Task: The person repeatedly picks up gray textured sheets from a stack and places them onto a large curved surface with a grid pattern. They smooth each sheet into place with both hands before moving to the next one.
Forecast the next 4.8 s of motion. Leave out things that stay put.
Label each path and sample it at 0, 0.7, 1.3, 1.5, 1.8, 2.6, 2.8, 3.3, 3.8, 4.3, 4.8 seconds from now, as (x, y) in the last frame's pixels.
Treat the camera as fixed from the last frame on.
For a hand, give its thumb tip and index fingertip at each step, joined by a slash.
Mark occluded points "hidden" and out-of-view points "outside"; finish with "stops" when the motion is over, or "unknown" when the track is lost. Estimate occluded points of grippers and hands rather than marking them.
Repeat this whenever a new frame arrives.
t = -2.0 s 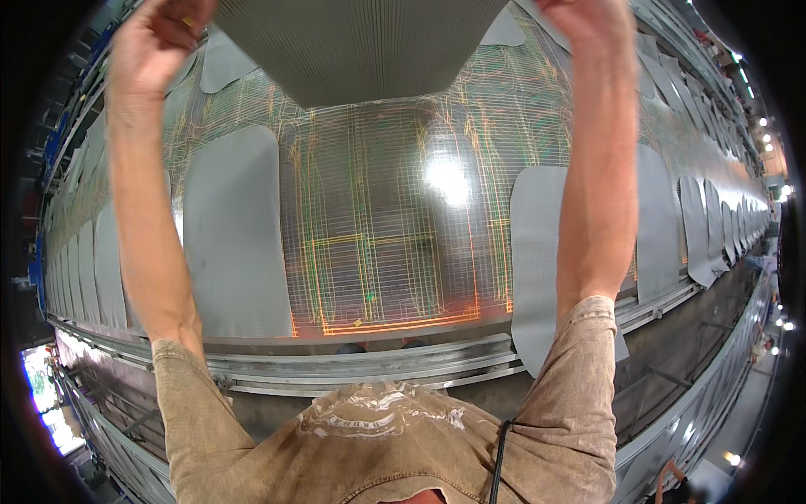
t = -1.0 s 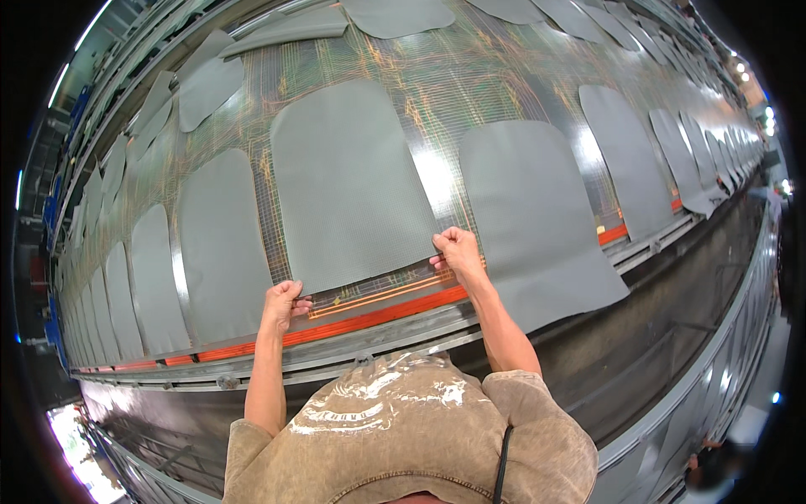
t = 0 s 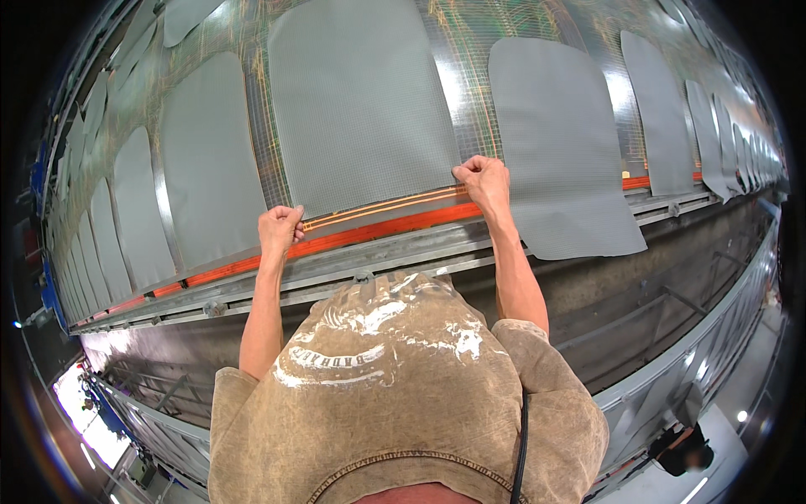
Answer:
right hand: (457, 170)/(462, 174) (457, 180)/(464, 186) (459, 182)/(464, 187) (460, 183)/(466, 188) (461, 182)/(467, 187) (463, 184)/(469, 189) (463, 184)/(469, 189) (463, 184)/(469, 189) stops

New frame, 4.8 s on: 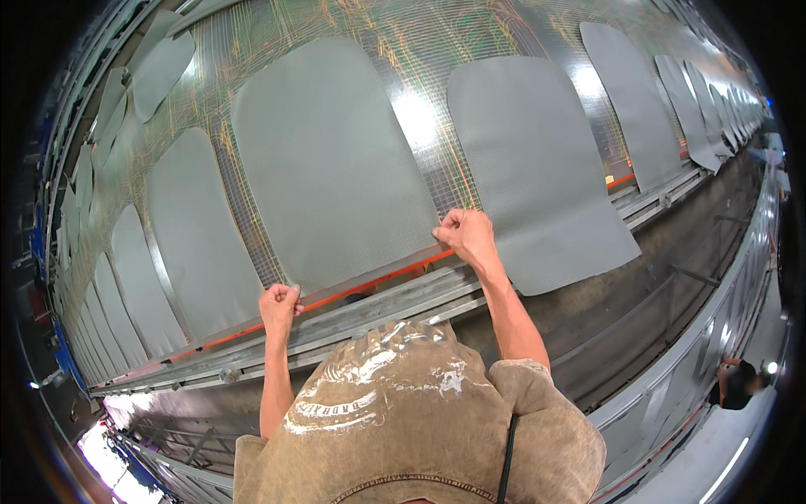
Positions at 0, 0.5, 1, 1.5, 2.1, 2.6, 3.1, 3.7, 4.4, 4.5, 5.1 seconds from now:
left hand: (294, 286)/(293, 295) (294, 287)/(292, 295) (257, 252)/(252, 252) (225, 140)/(226, 144) (236, 133)/(235, 138) (238, 135)/(237, 138) (230, 137)/(229, 141) (240, 152)/(229, 140) (350, 187)/(340, 156) (350, 188)/(340, 157) (322, 124)/(314, 99)
right hand: (438, 232)/(446, 234) (435, 234)/(445, 231) (450, 228)/(455, 221) (456, 220)/(460, 223) (461, 216)/(465, 223) (463, 216)/(466, 223) (459, 215)/(463, 222) (424, 226)/(430, 212) (372, 211)/(394, 169) (383, 222)/(405, 180) (324, 128)/(325, 99)

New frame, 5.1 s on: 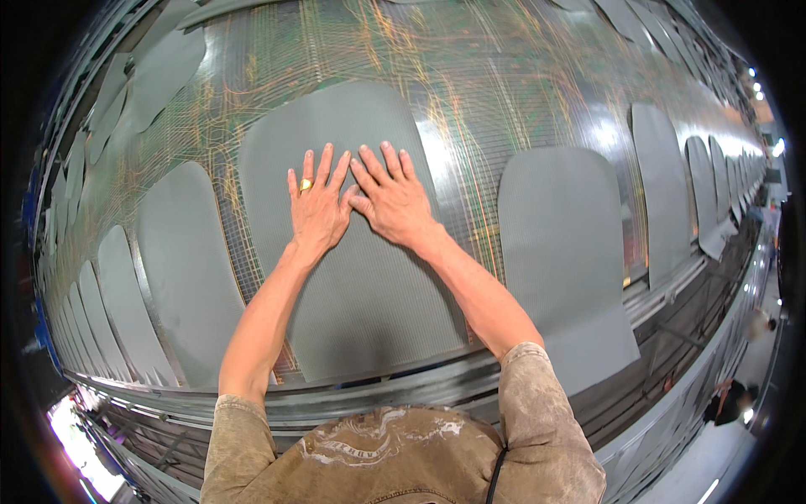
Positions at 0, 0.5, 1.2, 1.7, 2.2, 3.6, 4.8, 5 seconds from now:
left hand: (350, 188)/(344, 155) (293, 127)/(272, 109) (331, 303)/(314, 269) (333, 239)/(296, 215) (349, 323)/(309, 300) (283, 267)/(256, 232) (487, 351)/(489, 365) (500, 338)/(502, 360)
right hand: (353, 198)/(358, 159) (352, 123)/(375, 87) (351, 380)/(338, 347) (378, 349)/(386, 311) (385, 339)/(397, 301) (410, 289)/(432, 259) (624, 367)/(622, 358) (621, 337)/(618, 335)

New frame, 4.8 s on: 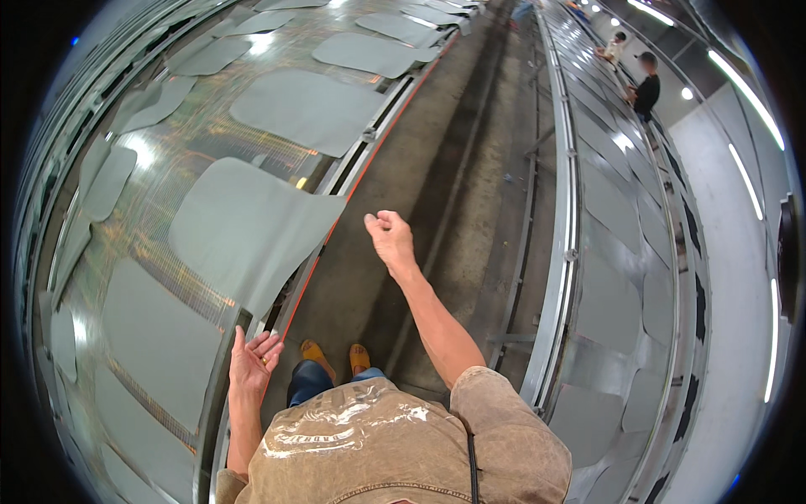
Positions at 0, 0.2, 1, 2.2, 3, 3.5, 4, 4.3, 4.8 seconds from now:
gray textured sheet with rounded end: (246, 234) (251, 232) (235, 215) (141, 159) (177, 201) (205, 219) stops
left hand: (237, 326)/(267, 334) (239, 310)/(271, 323) (215, 273)/(228, 270) (61, 183)/(64, 180) (156, 265)/(165, 271) (215, 298)/(224, 305) (227, 311)/(231, 319) stops
right hand: (367, 216)/(379, 213) (353, 206)/(371, 206) (304, 164)/(305, 170) (151, 53)/(151, 60) (224, 156)/(226, 163) (275, 200)/(280, 203) (284, 201)/(288, 205) (286, 199)/(293, 200) (290, 203)/(297, 202)

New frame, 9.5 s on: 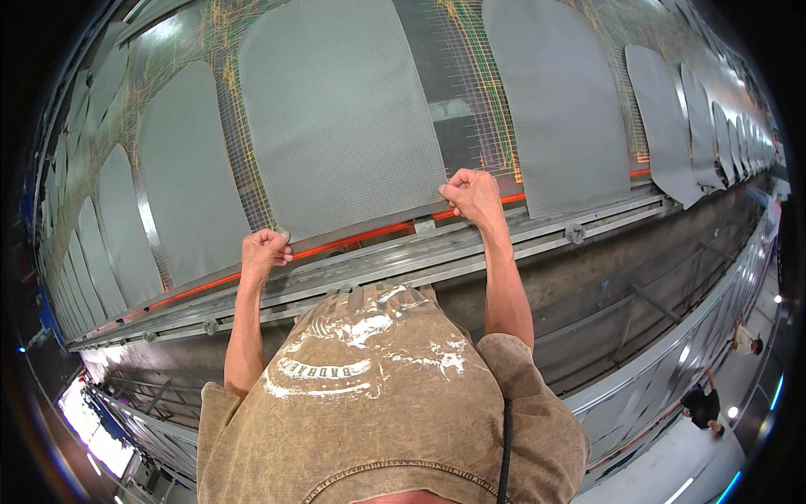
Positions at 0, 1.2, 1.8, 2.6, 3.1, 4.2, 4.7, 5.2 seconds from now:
left hand: (285, 233)/(283, 242) (285, 234)/(282, 244) (283, 230)/(265, 219) (357, 132)/(343, 94) (306, 39)/(291, 20) (299, 85)/(277, 65) (328, 171)/(306, 139) (324, 196)/(298, 167)
right hand: (443, 188)/(451, 195) (442, 190)/(451, 196) (435, 187)/(451, 182) (351, 79)/(367, 48) (325, 34)/(330, 10) (321, 83)/(325, 51) (355, 205)/(350, 169) (383, 198)/(402, 160)

